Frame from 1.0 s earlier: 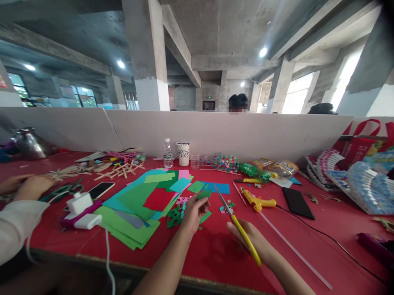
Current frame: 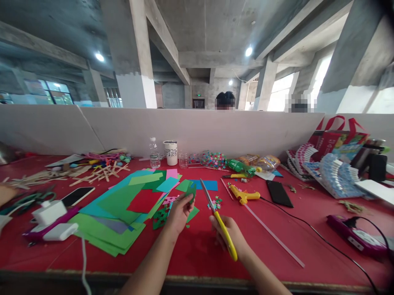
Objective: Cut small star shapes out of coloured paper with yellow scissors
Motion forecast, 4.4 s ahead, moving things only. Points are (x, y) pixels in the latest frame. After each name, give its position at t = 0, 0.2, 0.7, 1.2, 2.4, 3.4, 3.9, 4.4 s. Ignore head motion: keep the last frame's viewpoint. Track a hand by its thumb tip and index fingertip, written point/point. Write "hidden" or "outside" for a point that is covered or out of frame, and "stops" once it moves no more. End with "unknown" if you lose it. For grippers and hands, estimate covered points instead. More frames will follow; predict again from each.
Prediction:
yellow-handled scissors: (216, 214) (216, 213) (217, 213) (221, 194) (226, 207) (224, 205) (222, 204) (219, 201)
small green paper piece: (191, 190) (191, 190) (190, 189) (196, 176) (199, 184) (199, 186) (197, 183) (194, 181)
left hand: (194, 196)/(193, 196) (194, 196)/(193, 197) (193, 193)/(193, 193) (200, 178)/(199, 182) (201, 184)/(203, 187) (203, 186)/(204, 190) (200, 184)/(201, 188) (198, 181)/(199, 185)
right hand: (209, 214)/(216, 229) (211, 213)/(214, 229) (209, 221)/(221, 229) (215, 194)/(218, 208) (221, 213)/(228, 223) unknown

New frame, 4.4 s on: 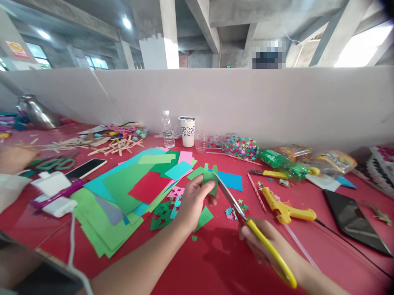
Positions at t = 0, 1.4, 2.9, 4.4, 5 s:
small green paper piece: (210, 179) (209, 181) (216, 185) (210, 177) (208, 178)
left hand: (216, 181)/(216, 187) (214, 182)/(214, 189) (216, 184)/(214, 193) (215, 181)/(214, 180) (212, 179)/(211, 180)
right hand: (239, 226)/(249, 242) (239, 230)/(251, 248) (242, 230)/(242, 251) (243, 230)/(248, 249) (242, 231)/(248, 248)

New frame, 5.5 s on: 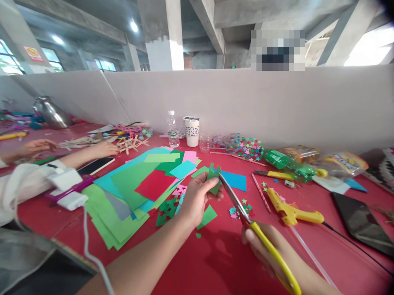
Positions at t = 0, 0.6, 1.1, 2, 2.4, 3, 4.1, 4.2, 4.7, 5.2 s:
small green paper piece: (214, 179) (214, 180) (214, 179) (212, 173) stops
left hand: (218, 179)/(221, 182) (219, 179)/(221, 182) (219, 179)/(221, 182) (219, 180)/(217, 180) (214, 175)/(211, 183) stops

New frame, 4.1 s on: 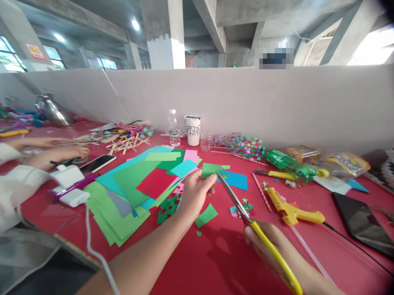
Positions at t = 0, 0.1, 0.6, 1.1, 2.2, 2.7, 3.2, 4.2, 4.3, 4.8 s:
small green paper piece: (212, 170) (212, 170) (212, 170) (212, 171) (214, 177) (214, 178) (215, 177) (212, 171) stops

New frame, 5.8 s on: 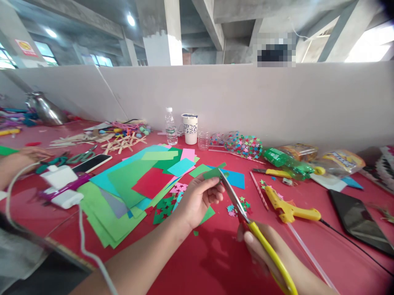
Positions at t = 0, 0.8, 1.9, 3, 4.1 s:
small green paper piece: (212, 174) (212, 173) (212, 174) (209, 166) (213, 168)
left hand: (220, 179)/(220, 182) (220, 179)/(219, 181) (220, 179)/(220, 182) (212, 172)/(212, 180) (215, 174)/(214, 182)
right hand: (241, 231)/(253, 252) (240, 228)/(248, 248) (236, 228)/(250, 243) (238, 224)/(250, 242) (241, 228)/(253, 248)

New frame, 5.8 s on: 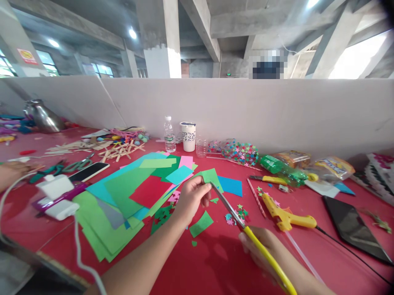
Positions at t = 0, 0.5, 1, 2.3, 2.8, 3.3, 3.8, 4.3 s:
right hand: (233, 233)/(250, 253) (244, 231)/(244, 255) (242, 232)/(242, 255) (234, 233)/(246, 256) (239, 232)/(247, 256) (239, 235)/(248, 256) (242, 236)/(248, 258) (242, 235)/(243, 257)

